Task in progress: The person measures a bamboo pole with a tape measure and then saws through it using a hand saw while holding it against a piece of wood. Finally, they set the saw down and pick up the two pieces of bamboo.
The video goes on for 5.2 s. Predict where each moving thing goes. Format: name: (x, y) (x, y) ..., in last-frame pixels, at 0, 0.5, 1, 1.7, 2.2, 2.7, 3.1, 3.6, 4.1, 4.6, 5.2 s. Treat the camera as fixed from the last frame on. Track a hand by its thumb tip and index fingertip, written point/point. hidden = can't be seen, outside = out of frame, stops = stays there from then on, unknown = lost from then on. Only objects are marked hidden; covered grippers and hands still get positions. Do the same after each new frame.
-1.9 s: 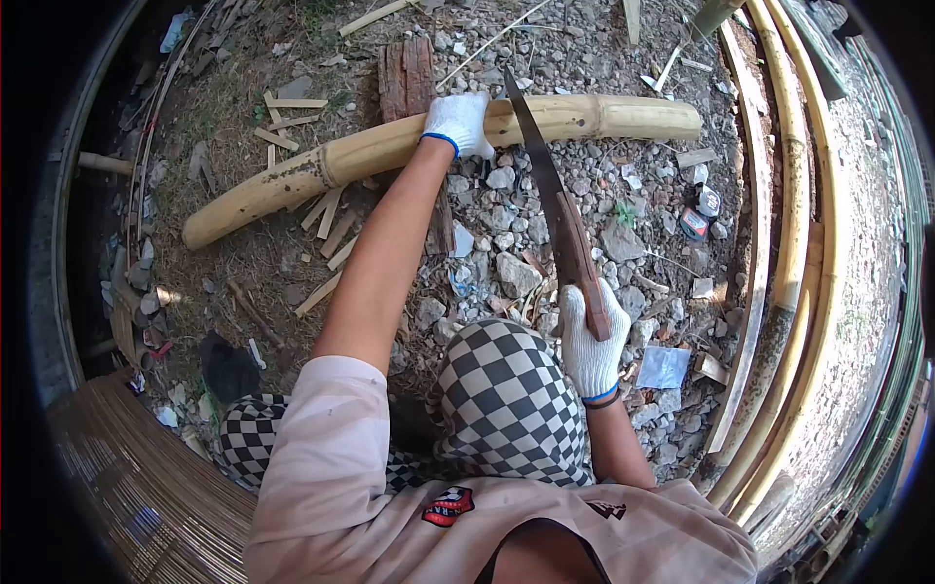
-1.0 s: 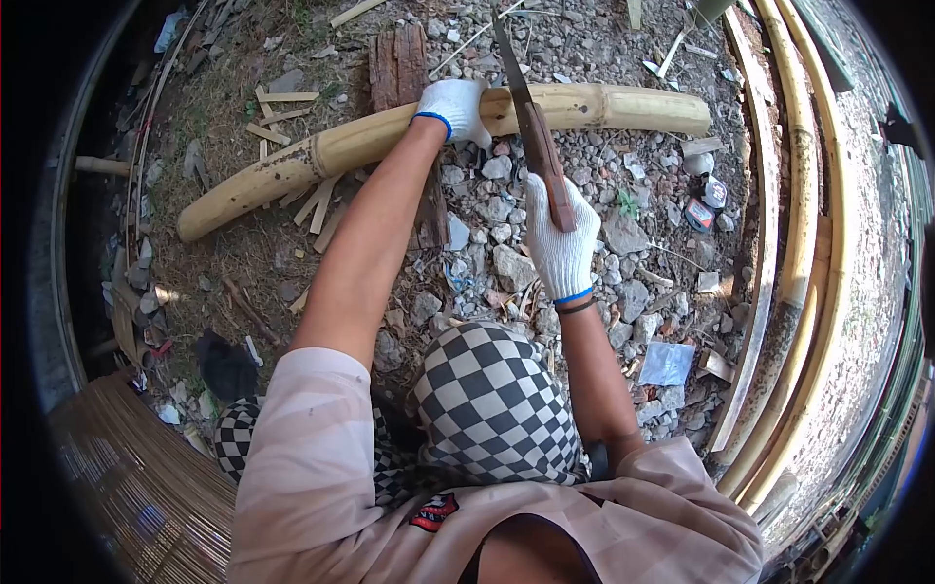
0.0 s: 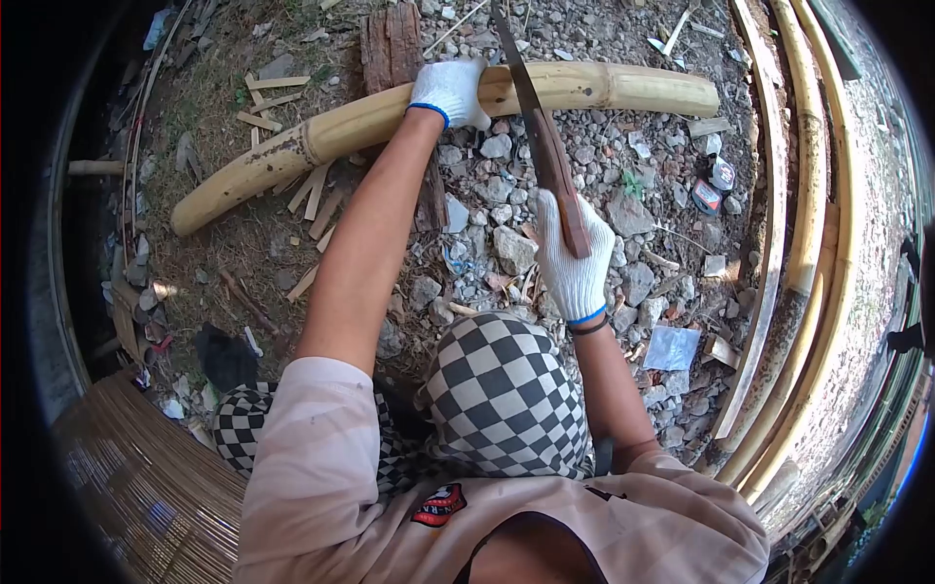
thick yellow bamboo pole: (399, 111) (397, 109) (398, 107) (396, 107) (398, 106) (395, 104) (395, 102) (398, 101) (405, 99) (406, 97) (413, 89)
hand saw with wooden handle: (538, 128) (533, 96) (559, 198) (546, 150) (556, 176) (523, 71) (520, 67) (551, 156) (518, 46) (517, 49) (547, 78)
left hand: (480, 118)/(476, 75) (479, 119)/(476, 75) (479, 111)/(479, 68) (477, 109)/(475, 66) (476, 106)/(474, 61) (476, 111)/(474, 65) (473, 103)/(470, 58) (480, 108)/(474, 64) (487, 105)/(475, 61) (486, 98)/(480, 66) (497, 99)/(485, 56)
right hand: (539, 193)/(546, 185) (535, 171)/(535, 176) (561, 281)/(565, 259) (548, 222)/(549, 215) (554, 258)/(562, 235) (517, 125)/(521, 140) (521, 125)/(522, 135) (552, 207)/(553, 206) (522, 91)/(525, 105) (520, 104)/(534, 114) (560, 136)/(563, 147)

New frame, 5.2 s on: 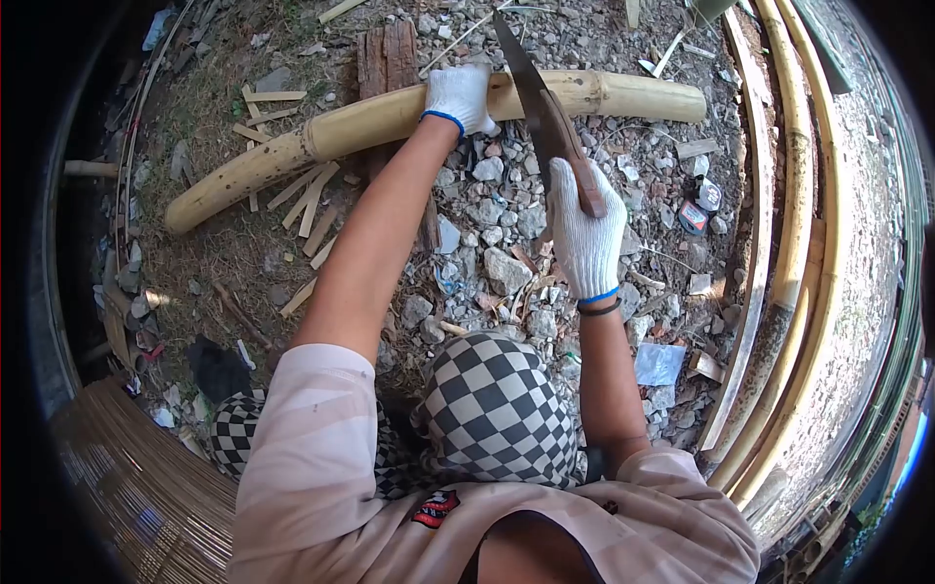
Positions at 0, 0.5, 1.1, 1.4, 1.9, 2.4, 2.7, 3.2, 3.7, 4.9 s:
hand saw with wooden handle: (542, 109) (568, 203) (526, 93) (542, 133) (530, 95) (554, 190) (548, 147) (549, 180) (532, 95) (529, 106)
right hand: (553, 168)/(555, 177) (581, 277)/(579, 280) (530, 148)/(532, 162) (547, 190)/(548, 195) (537, 145)/(533, 159) (573, 236)/(561, 230) (549, 206)/(549, 207) (570, 220)/(559, 217) (520, 128)/(522, 137) (531, 152)/(531, 161)

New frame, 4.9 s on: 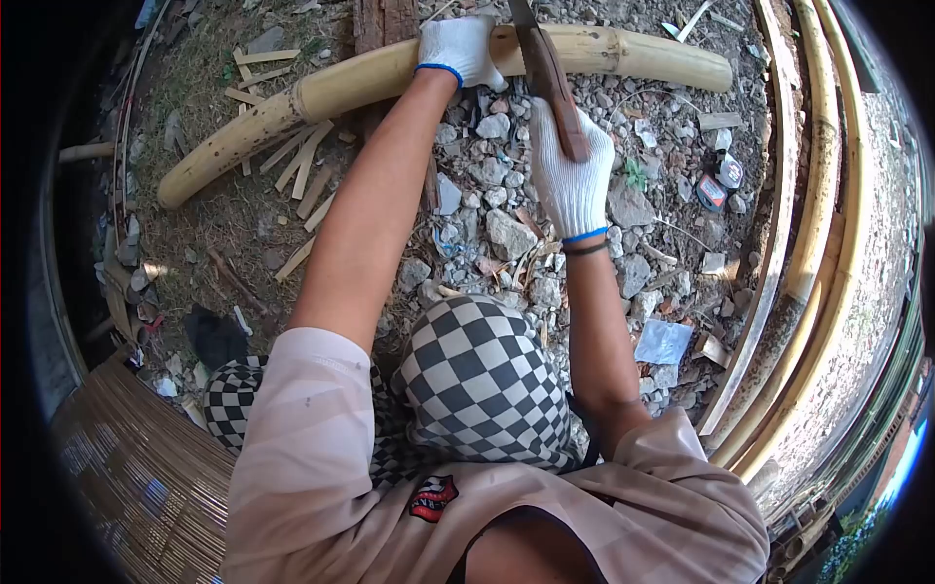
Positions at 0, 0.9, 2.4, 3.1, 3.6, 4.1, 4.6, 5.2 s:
thick yellow bamboo pole: (405, 66) (406, 66) (406, 65) (402, 95) (384, 71) (402, 89) (387, 76) (385, 78)
hand saw with wooden handle: (538, 58) (564, 148) (542, 32) (545, 52) (616, 151) (608, 182) (595, 175) (595, 194)
left hand: (493, 77)/(487, 31) (497, 75)/(488, 25) (498, 74)/(487, 29) (490, 97)/(488, 52) (481, 78)/(477, 35) (489, 96)/(493, 43) (482, 90)/(487, 41) (478, 87)/(490, 43)
right hand: (538, 109)/(538, 119) (572, 217)/(571, 201) (531, 56)/(530, 82) (548, 120)/(549, 128) (601, 243)/(599, 233) (592, 286)/(594, 277) (579, 283)/(581, 276) (585, 301)/(589, 288)

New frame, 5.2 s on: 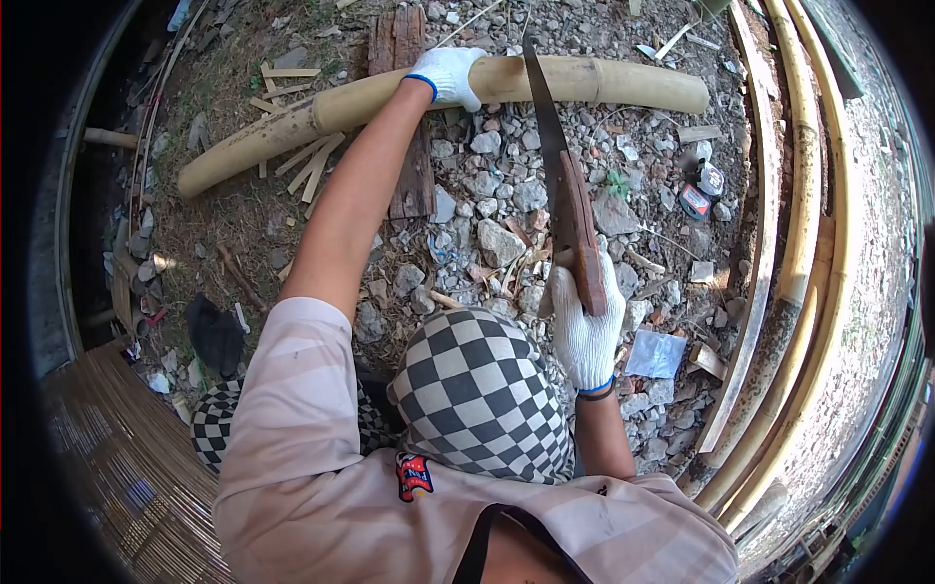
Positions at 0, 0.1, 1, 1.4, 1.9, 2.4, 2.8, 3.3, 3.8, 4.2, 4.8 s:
thick yellow bamboo pole: (392, 93) (392, 91) (411, 102) (406, 86) stops
hand saw with wooden handle: (561, 171) (561, 163) (538, 125) (525, 121) (536, 134) (539, 132) (541, 132) (516, 59) (522, 61) (518, 59) (540, 135)
right hand: (557, 270)/(562, 260) (559, 258)/(561, 249) (549, 204)/(553, 200) (527, 213)/(536, 204) (532, 212)/(547, 201) (542, 206)/(552, 199) (541, 204)/(553, 186) (499, 96)/(506, 107) (515, 96)/(520, 115) (510, 100)/(516, 113) (536, 201)/(541, 195)

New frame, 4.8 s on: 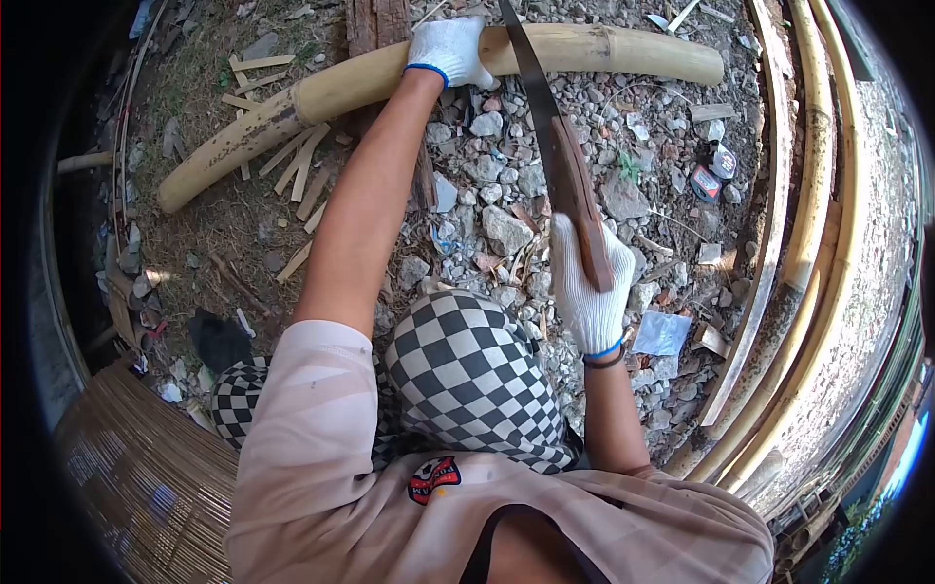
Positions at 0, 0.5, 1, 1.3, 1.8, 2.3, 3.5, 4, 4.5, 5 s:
thick yellow bamboo pole: (396, 69) (393, 67) (392, 73) (391, 69) (392, 70) (390, 70) (392, 73) (398, 72) (381, 80) (375, 80)
hand saw with wooden handle: (557, 139) (527, 34) (538, 84) (529, 51) (545, 94) (558, 153) (545, 94) (523, 82) (483, 9) (543, 45)
left hand: (484, 74)/(475, 33) (482, 73)/(474, 30) (492, 92)/(470, 44) (492, 83)/(470, 37) (493, 84)/(465, 42) (491, 77)/(468, 34) (486, 78)/(478, 29) (486, 87)/(494, 41) (463, 64)/(457, 34) (468, 96)/(466, 44)
right hand: (554, 218)/(558, 204) (514, 84)/(521, 93) (525, 133)/(530, 138) (510, 82)/(516, 95) (537, 153)/(541, 156) (553, 218)/(557, 202) (546, 159)/(550, 166) (501, 146)/(508, 144) (481, 56)/(493, 64) (527, 109)/(524, 116)

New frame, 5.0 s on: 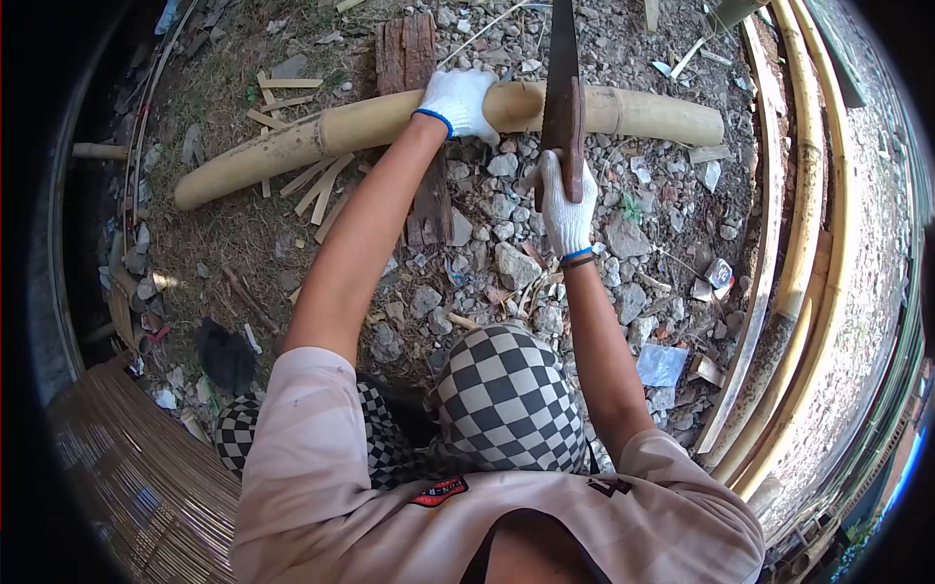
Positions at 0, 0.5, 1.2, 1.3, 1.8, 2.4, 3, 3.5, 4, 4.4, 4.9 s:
hand saw with wooden handle: (562, 96) (575, 150) (581, 210) (565, 171) (568, 170) (555, 122) (568, 192) (541, 94) (571, 204) (576, 205) (559, 124)
left hand: (490, 138)/(489, 88) (483, 129)/(482, 84) (494, 124)/(492, 86) (495, 126)/(492, 89) (497, 124)/(494, 88) (499, 123)/(498, 86) (501, 119)/(496, 81) (495, 122)/(496, 84) (495, 117)/(494, 79) (501, 115)/(495, 69) (499, 122)/(494, 81)
right hand: (546, 154)/(543, 161) (571, 218)/(568, 216) (586, 286)/(583, 281) (567, 248)/(567, 248) (567, 239)/(569, 242) (549, 187)/(548, 183) (564, 253)/(567, 240) (537, 155)/(538, 173) (563, 263)/(566, 251) (569, 261)/(571, 249) (552, 184)/(553, 189)

